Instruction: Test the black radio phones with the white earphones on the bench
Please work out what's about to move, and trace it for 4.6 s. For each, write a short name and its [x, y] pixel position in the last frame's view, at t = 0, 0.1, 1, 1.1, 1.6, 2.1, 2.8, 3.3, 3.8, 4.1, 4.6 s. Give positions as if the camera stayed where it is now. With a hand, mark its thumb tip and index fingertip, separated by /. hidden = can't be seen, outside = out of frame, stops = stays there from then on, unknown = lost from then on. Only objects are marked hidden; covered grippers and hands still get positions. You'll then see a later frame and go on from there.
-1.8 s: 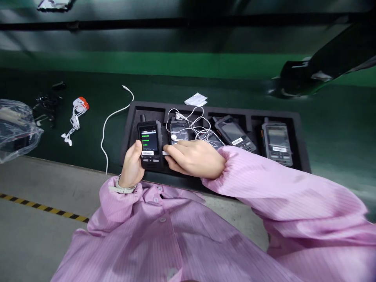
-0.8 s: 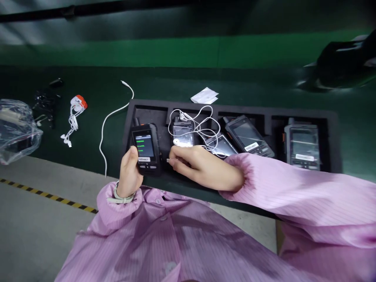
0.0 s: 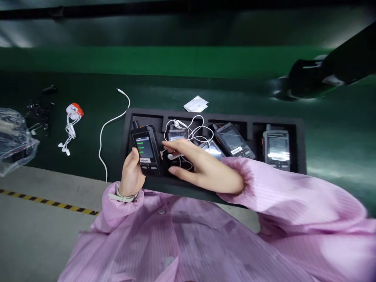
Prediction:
black radio phone: [147, 150] [149, 148] [161, 146] [162, 146] [163, 145] [163, 144] [163, 145] [163, 147] stops
left hand: [137, 145]/[150, 148] [139, 143]/[152, 146] [153, 141]/[159, 143] [154, 140]/[160, 142] [153, 139]/[162, 140] [155, 140]/[162, 138] [154, 140]/[161, 134] [156, 140]/[166, 134] [168, 160]/[171, 139] [171, 160]/[170, 137] [177, 161]/[161, 134]
right hand: [170, 167]/[159, 141] [163, 179]/[154, 139] [165, 179]/[176, 131] [165, 178]/[177, 129] [164, 176]/[177, 127] [164, 174]/[175, 127] [164, 176]/[174, 127] [167, 176]/[176, 138] [167, 179]/[163, 154] [165, 184]/[164, 141] [167, 177]/[162, 152]

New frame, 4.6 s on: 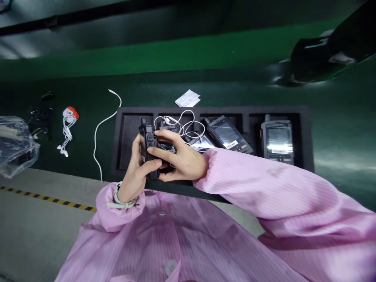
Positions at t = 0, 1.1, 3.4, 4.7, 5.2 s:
black radio phone: [149, 147] [128, 146] [134, 143] [136, 142] [139, 132]
white earphones: [183, 128] [183, 128] hidden [345, 120] [345, 120]
black battery pack: hidden [193, 118] [241, 95] stops
left hand: [161, 159]/[149, 133] [132, 147]/[130, 137] [136, 138]/[136, 133] [127, 142]/[134, 129] [144, 143]/[141, 123]
right hand: [154, 175]/[144, 151] [191, 118]/[182, 103] unknown

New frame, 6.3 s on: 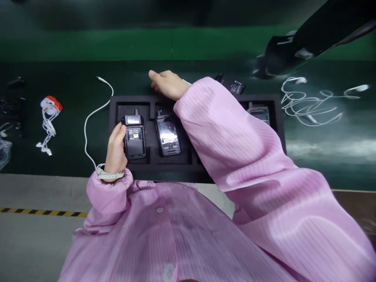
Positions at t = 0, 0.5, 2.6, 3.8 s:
black radio phone: [134, 137] [130, 129] [162, 119] [132, 134]
small grey SIM card: [160, 103] [161, 94] stops
left hand: [127, 124]/[130, 119] [119, 123]/[124, 115] [155, 135]/[158, 110] [128, 135]/[120, 114]
right hand: [146, 72]/[153, 88] [130, 125]/[130, 102] [148, 122]/[126, 120] [160, 60]/[165, 81]

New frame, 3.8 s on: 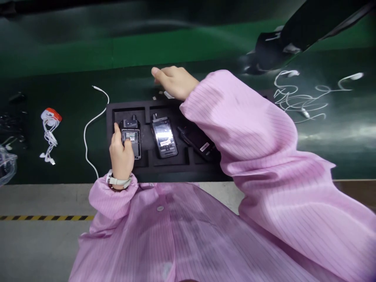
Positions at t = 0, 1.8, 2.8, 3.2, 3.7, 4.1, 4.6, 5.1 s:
black radio phone: [130, 139] [128, 131] [129, 136] [130, 138] [134, 139] stops
black microSD card: hidden [155, 138] [154, 106] [154, 94] stops
left hand: [126, 141]/[117, 121] [135, 146]/[120, 121] [123, 139]/[118, 123] [127, 153]/[128, 145] [129, 154]/[129, 145] [131, 154]/[130, 144] [130, 154]/[129, 144] [131, 152]/[125, 142]
right hand: [151, 69]/[157, 88] [152, 126]/[142, 123] [143, 75]/[150, 91] [129, 139]/[117, 120] [128, 136]/[118, 126] [128, 135]/[118, 125] [127, 132]/[118, 126] [126, 139]/[117, 124]

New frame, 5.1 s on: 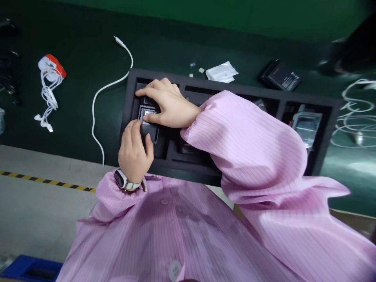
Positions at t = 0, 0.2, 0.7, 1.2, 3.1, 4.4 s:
black radio phone: [195, 133] [195, 133] [195, 133] [195, 133] hidden [256, 116]
right hand: [143, 117]/[134, 95] [145, 118]/[134, 95] [146, 121]/[133, 93] [158, 101]/[145, 73] [190, 62]/[187, 61] [244, 102]/[182, 109]

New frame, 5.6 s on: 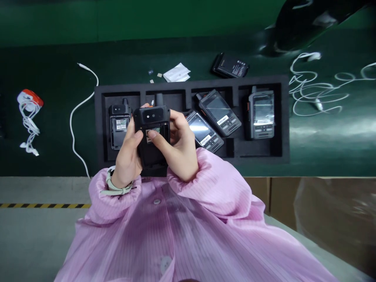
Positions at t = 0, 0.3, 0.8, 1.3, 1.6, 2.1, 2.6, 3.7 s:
black radio phone: [154, 135] [151, 134] [168, 124] [153, 130] [148, 132] stops
left hand: [141, 128]/[151, 107] [139, 129]/[146, 106] [161, 149]/[168, 109] unknown
right hand: [147, 133]/[158, 113] [145, 136]/[156, 114] [173, 125]/[154, 118] [172, 110]/[161, 103] [159, 68]/[154, 67] [150, 79]/[153, 83] [152, 80]/[150, 81] [154, 78]/[149, 82]

